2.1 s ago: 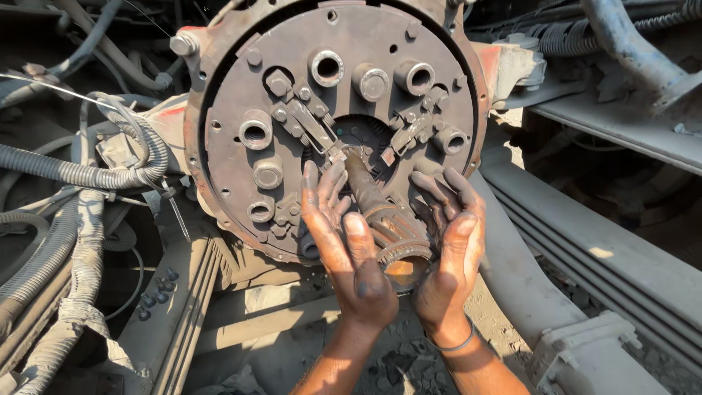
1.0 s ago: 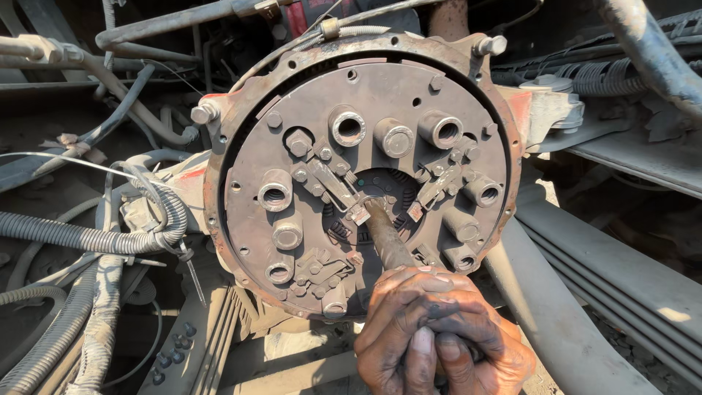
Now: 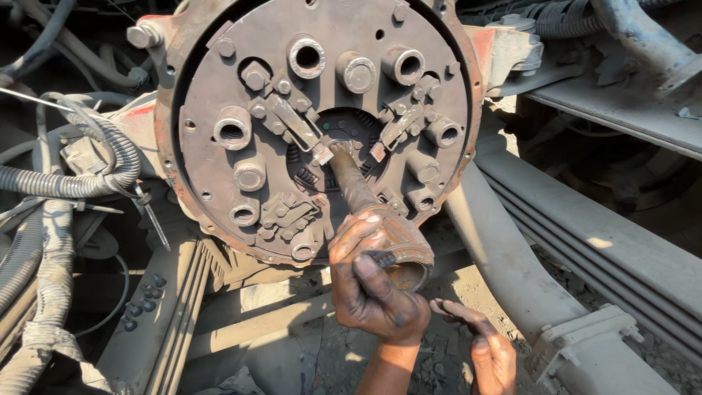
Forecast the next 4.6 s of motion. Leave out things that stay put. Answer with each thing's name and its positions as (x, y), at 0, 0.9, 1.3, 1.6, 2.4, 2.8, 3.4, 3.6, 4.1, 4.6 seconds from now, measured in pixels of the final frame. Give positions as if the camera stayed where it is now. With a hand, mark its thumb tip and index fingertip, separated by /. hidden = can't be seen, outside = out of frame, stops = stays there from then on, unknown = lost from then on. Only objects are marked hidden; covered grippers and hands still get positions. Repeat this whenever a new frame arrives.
rusty splined gear shaft: (378, 225) (376, 220) (361, 232) (351, 223) hidden hidden hidden hidden hidden hidden
left hand: (359, 255)/(377, 231) (368, 259)/(382, 238) (333, 276)/(332, 233) (312, 228)/(288, 192) unknown
right hand: (477, 334)/(451, 304) (477, 298)/(462, 271) (465, 222)/(427, 190) (445, 202)/(447, 146) (425, 298)/(421, 302) outside outside outside outside outside

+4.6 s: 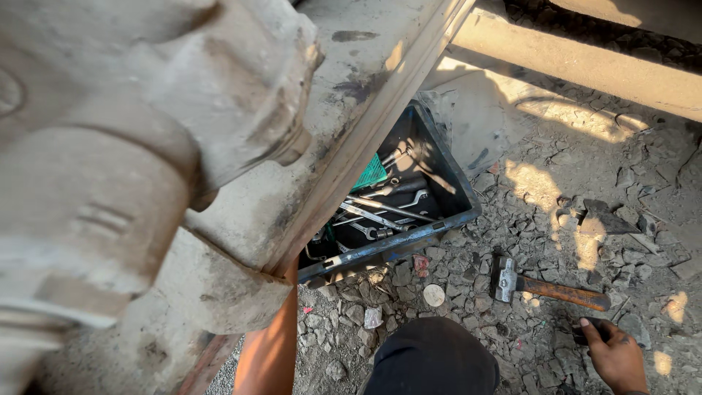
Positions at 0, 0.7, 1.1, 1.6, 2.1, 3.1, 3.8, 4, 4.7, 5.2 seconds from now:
dark blue plastic tool crate: (389, 197) (389, 197) (389, 200) (376, 279) stops
long silver ring spanner: hidden hidden hidden hidden hidden hidden (382, 302) (409, 278) (475, 265) (556, 276)
left hand: (286, 217)/(276, 209) (316, 233)/(311, 223) (368, 261)/(356, 249) (395, 365)/(381, 343) (358, 298)/(349, 288) (374, 329)/(373, 318) (359, 324)/(355, 318) (386, 306)/(380, 298) (436, 303)/(439, 295) (510, 281)/(510, 271)
right hand: (573, 307)/(580, 321) (578, 313)/(585, 326) (576, 313)/(585, 322) (575, 322)/(581, 327) (600, 332)/(604, 337) (589, 328)/(594, 335) (593, 312)/(593, 314) (599, 306)/(601, 309) (584, 281)/(571, 280) (582, 322)/(591, 271)

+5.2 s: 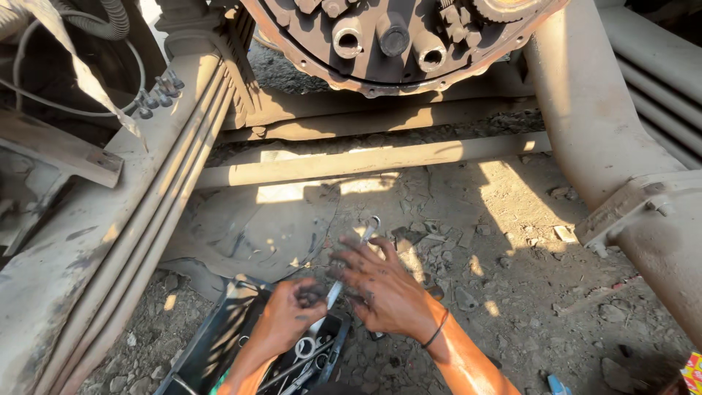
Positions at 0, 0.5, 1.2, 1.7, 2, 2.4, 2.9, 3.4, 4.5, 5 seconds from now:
dark blue plastic tool crate: (269, 346) (269, 346) (229, 368) (258, 377) (348, 364) (348, 364) hidden hidden hidden hidden
long silver ring spanner: (338, 285) (397, 248) (426, 197) (448, 216) (435, 237) (421, 234) (472, 147) (495, 108) hidden (414, 138)
left hand: (328, 308)/(326, 302) (314, 216)/(309, 208) (337, 355)/(340, 307) (279, 300)/(275, 257) (310, 256)/(304, 225) (372, 185)/(354, 174) (412, 204)/(402, 195) (389, 197)/(381, 184) (340, 200)/(331, 192) (343, 192)/(337, 185)
right hand: (351, 303)/(332, 270) (381, 243)/(379, 240) (408, 194)/(420, 195) (429, 214)/(438, 211) (418, 226)/(429, 223) (403, 217)/(408, 210) (472, 109)/(467, 133) (487, 69)/(484, 94) (475, 73)/(478, 83) (466, 78)/(456, 89)

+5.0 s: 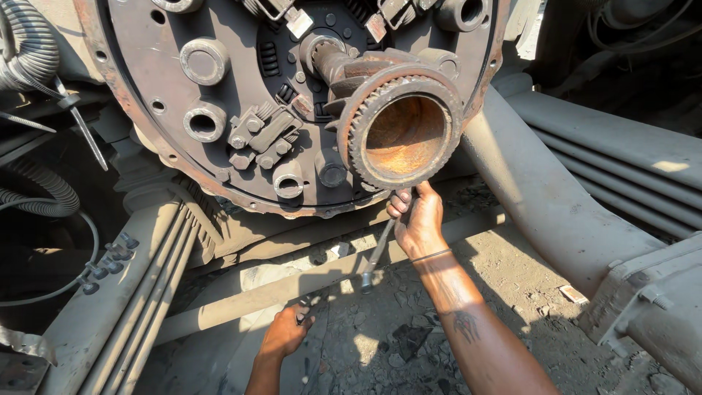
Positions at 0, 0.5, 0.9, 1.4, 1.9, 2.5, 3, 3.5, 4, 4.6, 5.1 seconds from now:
rusty splined gear shaft: (384, 110) (384, 110) (384, 110) (367, 125) (372, 82) (373, 92) (380, 62) (380, 59) outside (385, 49) outside
long silver ring spanner: (384, 239) (468, 208) (461, 218) (445, 215) (424, 216) (449, 207) (416, 211) (448, 212) (413, 205) (450, 203) (411, 211)
left hand: (324, 311)/(316, 303) (345, 306)/(337, 292) (336, 245)/(315, 238) (354, 240)/(354, 226) (325, 232)/(332, 227) (316, 239)/(309, 230) (324, 228)/(328, 218) (315, 239)/(314, 217) (343, 209)/(339, 179) (340, 233)/(326, 211) (338, 180)/(334, 157)
right hand: (418, 174)/(412, 186) (424, 171)/(427, 169) (422, 173)/(421, 168) (420, 176)/(420, 197) (417, 180)/(407, 203) (419, 172)/(426, 188) (420, 176)/(410, 200) (420, 177)/(425, 196) (418, 173)/(401, 193) (419, 174)/(426, 191) (420, 181)/(401, 203)

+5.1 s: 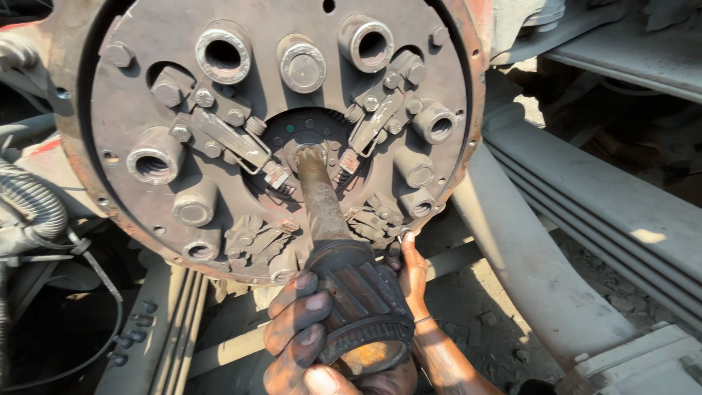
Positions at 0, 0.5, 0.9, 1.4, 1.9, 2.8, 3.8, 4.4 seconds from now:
rusty splined gear shaft: (344, 263) (342, 266) (344, 264) (342, 268) (342, 264) (341, 268) (331, 269) (343, 274)
long silver ring spanner: (404, 263) (442, 261) (441, 265) (444, 271) (392, 245) (448, 276) (454, 260) (390, 255)
left hand: (313, 365)/(311, 324) (316, 369)/(316, 330) (311, 365)/(311, 329) (318, 360)/(308, 332) (323, 370)/(314, 339) (314, 368)/(306, 338) (295, 358)/(288, 331) (306, 367)/(298, 338)
right hand: (411, 233)/(394, 255) (409, 234)/(419, 245) (408, 232)/(412, 243) (436, 262)/(445, 276) (391, 296)/(378, 314) (443, 272)/(452, 290) (453, 255)/(468, 265) (392, 314)/(363, 290)

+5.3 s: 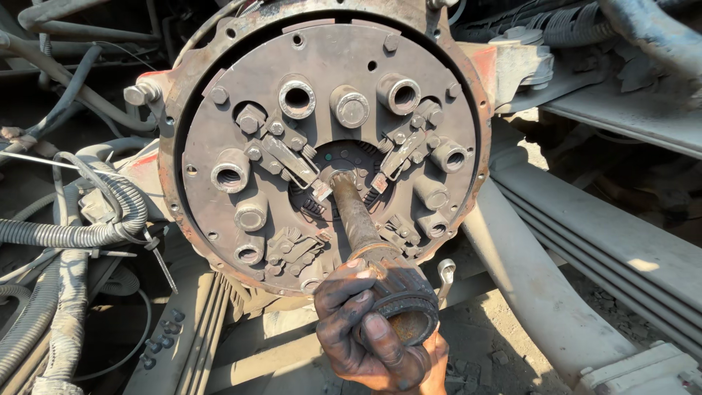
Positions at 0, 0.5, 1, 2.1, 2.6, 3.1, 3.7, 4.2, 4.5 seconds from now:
long silver ring spanner: (442, 296) (511, 185) (541, 120) (481, 117) (481, 109) (522, 130) (484, 146) (514, 126) (483, 146)
right hand: (408, 312)/(411, 292) (514, 198)/(502, 198) (507, 96)/(535, 121) (459, 106)/(455, 82) (456, 93)/(474, 87) (479, 103)/(494, 120) (478, 120)/(477, 145) (477, 101)/(491, 122) (480, 123)/(472, 150)

